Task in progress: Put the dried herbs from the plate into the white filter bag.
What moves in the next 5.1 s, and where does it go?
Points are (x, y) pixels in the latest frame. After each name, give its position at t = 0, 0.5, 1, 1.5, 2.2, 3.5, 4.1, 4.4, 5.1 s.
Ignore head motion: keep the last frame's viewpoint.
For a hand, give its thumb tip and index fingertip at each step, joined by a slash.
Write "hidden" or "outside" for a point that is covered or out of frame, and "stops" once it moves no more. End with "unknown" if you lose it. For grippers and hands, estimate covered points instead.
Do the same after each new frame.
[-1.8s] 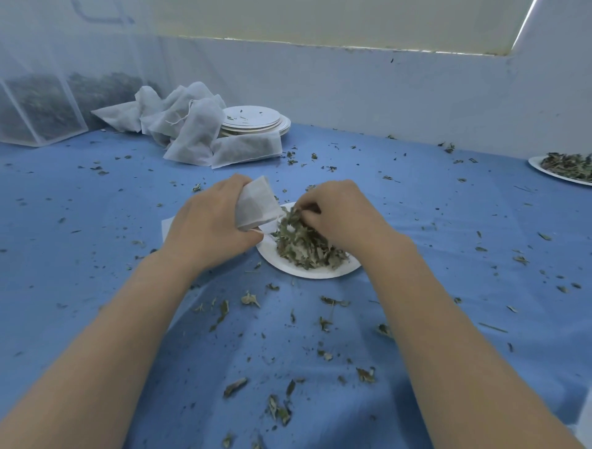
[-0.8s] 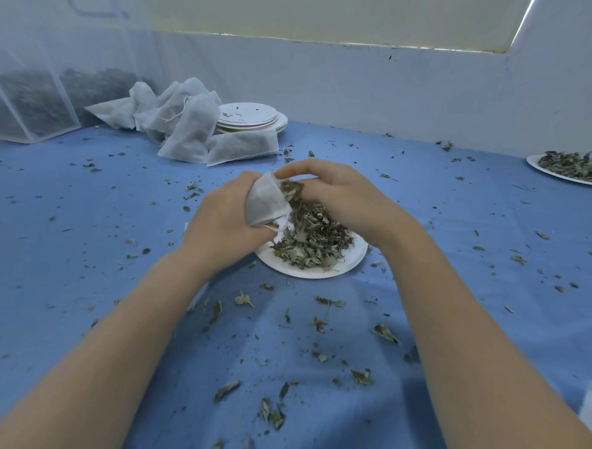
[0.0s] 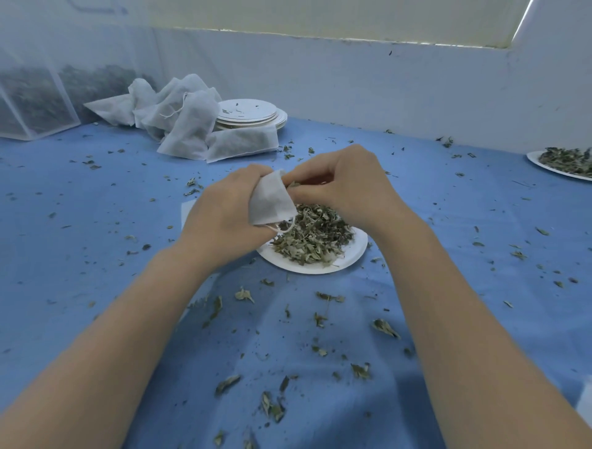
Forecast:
white filter bag: (267, 201) (273, 203) (255, 203) (254, 207) (274, 208) (268, 201) (266, 197) (258, 200) (248, 197)
pile of dried herbs: (313, 233) (315, 238) (309, 238) (313, 228) (313, 241) (311, 243) (310, 246) (313, 238) (310, 249)
left hand: (272, 222)/(273, 176) (284, 222)/(280, 172) (251, 221)/(255, 176) (251, 224)/(254, 182) (272, 226)/(275, 181) (287, 220)/(276, 180) (291, 213)/(276, 179) (267, 216)/(264, 184) (256, 212)/(245, 179)
right hand: (286, 196)/(278, 183) (278, 212)/(259, 202) (287, 236)/(292, 217) (301, 199)/(297, 194) (282, 199)/(281, 189) (282, 204)/(255, 187) (262, 191)/(252, 190) (279, 190)/(261, 183) (266, 255)/(278, 228)

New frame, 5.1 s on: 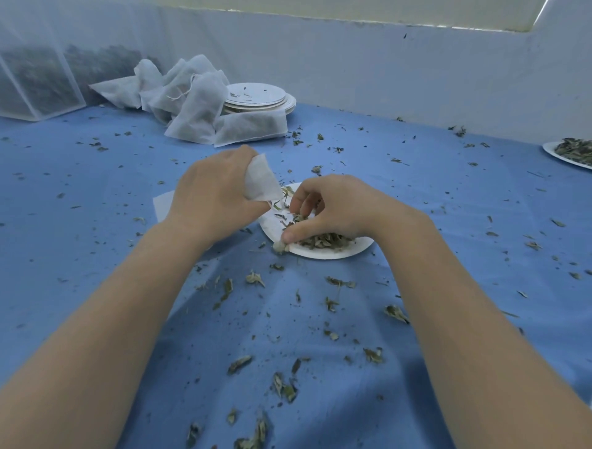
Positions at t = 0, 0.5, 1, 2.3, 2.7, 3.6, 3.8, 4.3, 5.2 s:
white filter bag: (258, 181) (257, 180) (254, 180) (255, 195) (282, 192) (272, 172) (278, 180) stops
pile of dried herbs: (322, 234) (322, 234) (314, 229) (329, 214) (333, 213) (337, 216) (336, 210) (332, 222) (337, 210)
left hand: (266, 196)/(256, 162) (264, 194)/(254, 162) (263, 195)/(251, 162) (263, 217)/(263, 174) (286, 210)/(280, 173) (303, 188)/(289, 158) (290, 202)/(290, 163) (301, 203)/(294, 167) (276, 207)/(282, 156)
right hand: (276, 239)/(288, 212) (271, 237)/(283, 210) (269, 224)/(305, 224) (299, 198)/(292, 192) (295, 188)/(288, 170) (302, 185)/(296, 164) (302, 176)/(297, 165) (288, 183)/(278, 200) (312, 171)/(291, 159)

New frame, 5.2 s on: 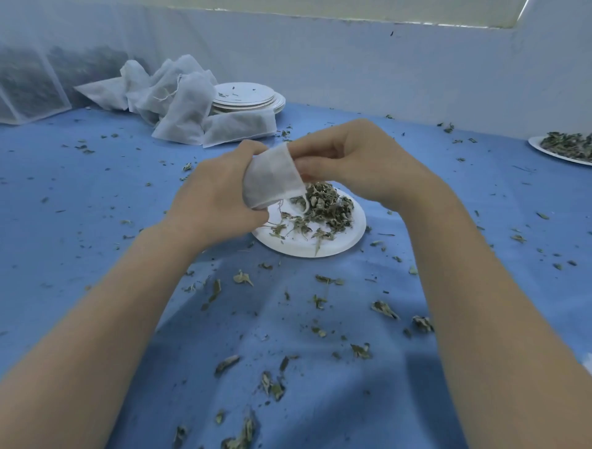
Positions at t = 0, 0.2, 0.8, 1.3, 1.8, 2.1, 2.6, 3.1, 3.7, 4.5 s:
white filter bag: (267, 179) (264, 181) (263, 181) (262, 186) (266, 178) (265, 174) (261, 183) (255, 178) (256, 183) (270, 184)
pile of dried herbs: (325, 209) (325, 209) (313, 208) (310, 198) (304, 210) (303, 208) (293, 220) (303, 212) (304, 217) (304, 223)
left hand: (264, 206)/(268, 155) (259, 208)/(263, 160) (256, 209)/(260, 163) (254, 210)/(260, 168) (268, 205)/(270, 157) (266, 203)/(269, 155) (275, 203)/(268, 168) (256, 200)/(254, 159) (256, 203)/(254, 163) (268, 207)/(270, 164)
right hand: (297, 169)/(276, 158) (342, 183)/(324, 182) (310, 235)/(309, 222) (318, 179)/(313, 174) (278, 171)/(258, 170) (282, 169)/(275, 158) (265, 180)/(266, 199) (338, 197)/(290, 183) (319, 204)/(309, 194) (284, 176)/(276, 178)

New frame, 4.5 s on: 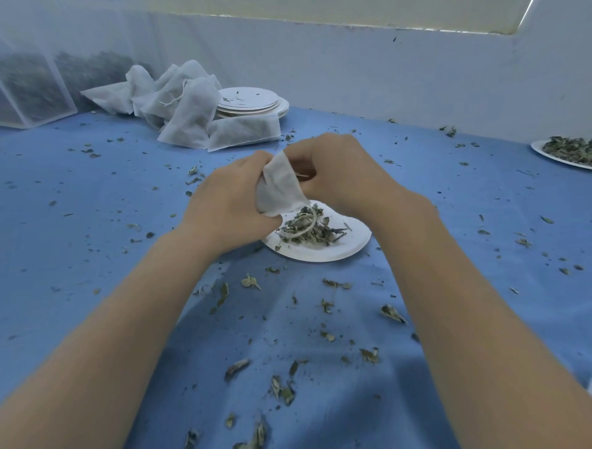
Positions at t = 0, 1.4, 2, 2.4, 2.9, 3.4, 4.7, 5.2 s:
white filter bag: (277, 188) (260, 177) (254, 176) (253, 177) (251, 185) (239, 177) (278, 184) (278, 186)
pile of dried herbs: (311, 228) (309, 227) (310, 230) (311, 223) (345, 183) (354, 192) hidden hidden
left hand: (274, 211)/(277, 169) (258, 201)/(251, 157) (251, 199)/(245, 161) (250, 197)/(245, 162) (248, 203)/(244, 168) (236, 198)/(231, 161) (290, 207)/(281, 165) (293, 207)/(285, 168)
right hand: (291, 180)/(283, 183) (331, 175)/(293, 170) (287, 201)/(298, 197) (290, 222)/(288, 218) (326, 179)/(320, 174) (337, 187)/(332, 185) (303, 172)/(276, 171) (303, 177)/(285, 163)

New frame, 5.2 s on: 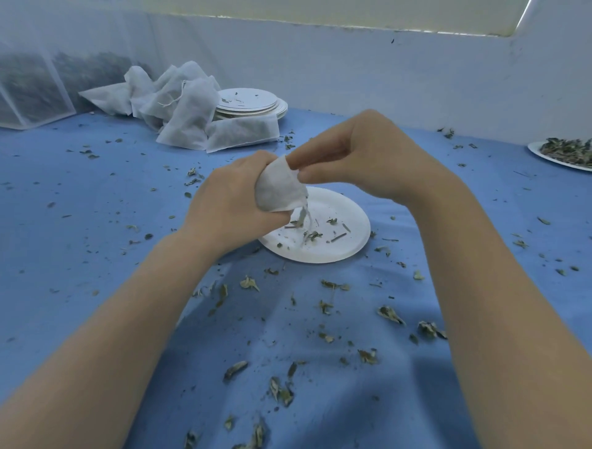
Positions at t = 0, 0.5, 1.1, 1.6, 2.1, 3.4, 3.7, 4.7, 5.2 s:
white filter bag: (277, 188) (263, 191) (246, 170) (239, 165) (235, 164) (247, 177) (246, 178) (250, 181) (263, 198)
left hand: (292, 208)/(284, 170) (289, 205)/(283, 173) (269, 185)/(247, 158) (260, 176)/(240, 156) (260, 175)/(234, 153) (259, 193)/(245, 160) (259, 194)/(245, 158) (260, 195)/(249, 162) (267, 214)/(268, 174)
right hand: (302, 179)/(284, 165) (276, 190)/(281, 207) (298, 213)/(280, 227) (300, 220)/(275, 215) (309, 215)/(275, 227) (332, 201)/(303, 206) (341, 204)/(319, 210) (305, 240)/(305, 228) (322, 229)/(314, 227)

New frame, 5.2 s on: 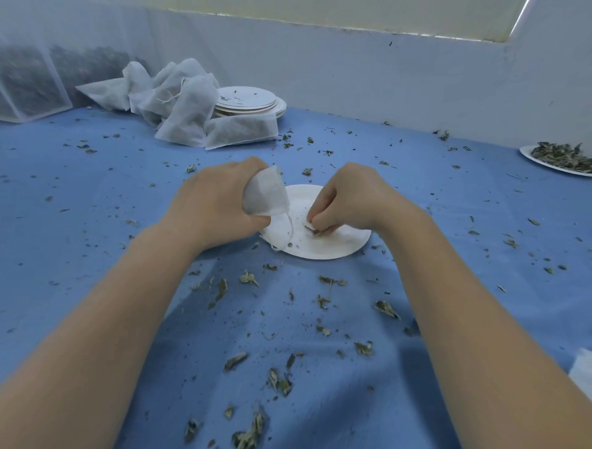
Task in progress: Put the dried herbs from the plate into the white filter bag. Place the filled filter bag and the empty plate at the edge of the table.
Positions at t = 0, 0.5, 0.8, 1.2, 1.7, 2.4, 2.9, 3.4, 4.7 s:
white filter bag: (263, 194) (274, 188) (262, 174) (254, 179) (240, 170) (193, 105) (185, 93) (174, 85) hidden
white paper plate: (315, 222) (315, 222) (315, 222) (313, 222) (312, 221) (277, 101) (235, 89) (235, 67) (358, 75)
left hand: (266, 211)/(268, 171) (294, 205)/(280, 173) (283, 191)/(269, 159) (278, 204)/(253, 173) (263, 188)/(238, 184) (207, 123)/(177, 110) (199, 114)/(170, 99) (226, 111)/(210, 96) outside
right hand: (320, 226)/(312, 224) (286, 179)/(274, 177) (294, 162)/(277, 155) (290, 251)/(327, 194) (289, 253)/(329, 188) (250, 129)/(302, 103) (226, 87)/(259, 75) (219, 89)/(246, 86) outside

